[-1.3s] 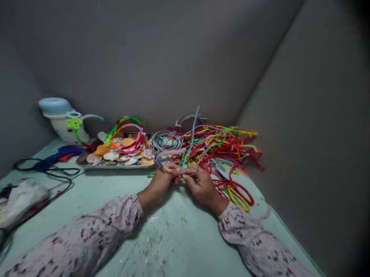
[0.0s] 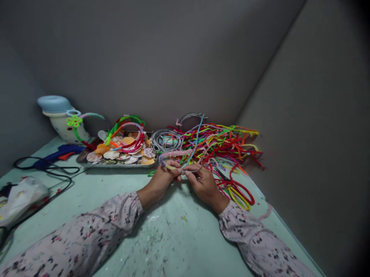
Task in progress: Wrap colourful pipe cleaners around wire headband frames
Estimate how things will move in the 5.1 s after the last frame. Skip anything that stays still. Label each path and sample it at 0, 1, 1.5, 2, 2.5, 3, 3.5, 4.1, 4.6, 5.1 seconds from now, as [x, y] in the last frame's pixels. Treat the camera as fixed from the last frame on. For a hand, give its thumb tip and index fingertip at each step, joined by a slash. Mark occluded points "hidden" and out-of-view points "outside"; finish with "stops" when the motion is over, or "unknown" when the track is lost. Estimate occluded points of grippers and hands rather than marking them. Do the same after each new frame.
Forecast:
wire headband partly wrapped in pink, purple and yellow: [172, 168] [174, 168] [175, 169] [174, 168] [177, 169] [177, 171] [175, 169] [173, 169] [164, 163] [162, 166]
light blue pipe cleaner: [197, 141] [197, 143] [197, 145] [197, 145] [197, 146] [197, 147] [197, 147] [197, 148] [199, 151] [203, 151]
left hand: [183, 170]/[180, 168] [184, 170]/[180, 169] [184, 171]/[182, 170] [184, 170]/[182, 170] [185, 171]/[185, 173] [180, 172]/[185, 172] [181, 171]/[181, 178] [182, 170]/[182, 176] [178, 163]/[177, 167] [177, 163]/[176, 165]
right hand: [187, 172]/[183, 171] [188, 171]/[183, 170] [188, 170]/[183, 172] [187, 169]/[182, 172] [189, 169]/[188, 179] [190, 169]/[186, 171] [190, 168]/[187, 173] [189, 169]/[186, 173] [188, 173]/[188, 176] [186, 173]/[182, 170]

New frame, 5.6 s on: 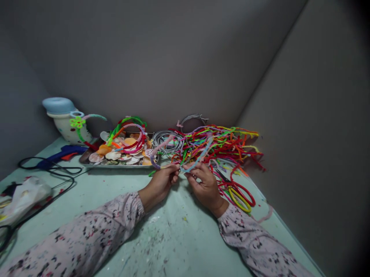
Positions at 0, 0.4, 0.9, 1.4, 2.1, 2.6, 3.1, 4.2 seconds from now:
wire headband partly wrapped in pink, purple and yellow: [165, 168] [168, 168] [169, 168] stops
light blue pipe cleaner: [205, 152] [218, 184] [214, 196] [215, 195] [230, 204] [240, 186] [230, 196] [224, 200]
left hand: [180, 166]/[178, 168] [183, 168]/[181, 171] [184, 171]/[182, 174] stops
right hand: [189, 175]/[183, 172] [190, 173]/[190, 169] [187, 174]/[186, 169] stops

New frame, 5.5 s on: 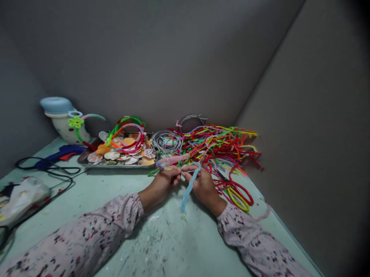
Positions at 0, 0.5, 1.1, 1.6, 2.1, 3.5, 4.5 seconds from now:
light blue pipe cleaner: [194, 177] [193, 178] [195, 181] [193, 177] [188, 170] [216, 152] [216, 155]

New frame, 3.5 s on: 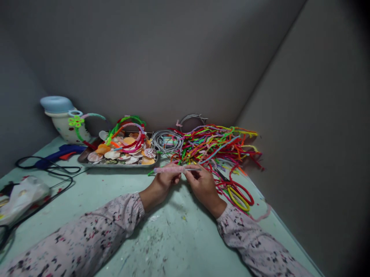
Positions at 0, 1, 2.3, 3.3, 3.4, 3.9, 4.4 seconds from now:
wire headband partly wrapped in pink, purple and yellow: [171, 170] [172, 172] [166, 168] [181, 171] [183, 172] [176, 176] [175, 175]
light blue pipe cleaner: [216, 152] [217, 155] [228, 157] [233, 161] [226, 156] [232, 152] [240, 166]
left hand: [184, 169]/[180, 174] [184, 170]/[181, 174] [181, 164]/[181, 169] [188, 171]/[189, 168] [187, 170]/[189, 169] [185, 169]/[184, 175] [184, 166]/[182, 171]
right hand: [186, 171]/[184, 169] [186, 172]/[186, 172] [184, 170]/[186, 171] [196, 164]/[194, 163] [197, 163]/[196, 162] [188, 170]/[187, 167] [187, 171]/[186, 168]

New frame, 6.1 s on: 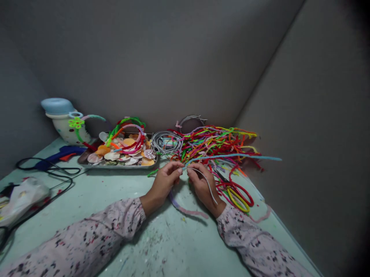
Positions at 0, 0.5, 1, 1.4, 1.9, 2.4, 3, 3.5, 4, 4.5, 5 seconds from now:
light blue pipe cleaner: [231, 155] [230, 156] [227, 150] [222, 149] [217, 150] [212, 152] [209, 150] [214, 152] [213, 153] [229, 161] [225, 169]
left hand: [184, 170]/[184, 166] [183, 169]/[184, 168] [183, 169]/[184, 168] [183, 170]/[185, 168] [183, 170]/[186, 169] [184, 170]/[185, 170] [183, 168]/[181, 175] [180, 166]/[177, 172] [182, 168]/[180, 171] [183, 167]/[179, 175] [182, 167]/[177, 176]

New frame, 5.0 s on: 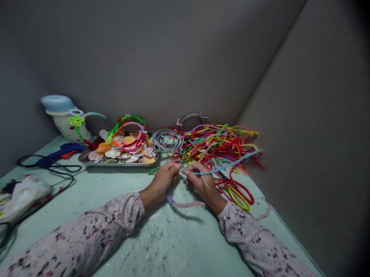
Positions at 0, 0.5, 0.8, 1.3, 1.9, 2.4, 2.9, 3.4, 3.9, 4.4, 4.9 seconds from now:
light blue pipe cleaner: [225, 167] [229, 165] [230, 166] [230, 172] [229, 174] [228, 171] [221, 168] [208, 172] [211, 170] [208, 165] [224, 207]

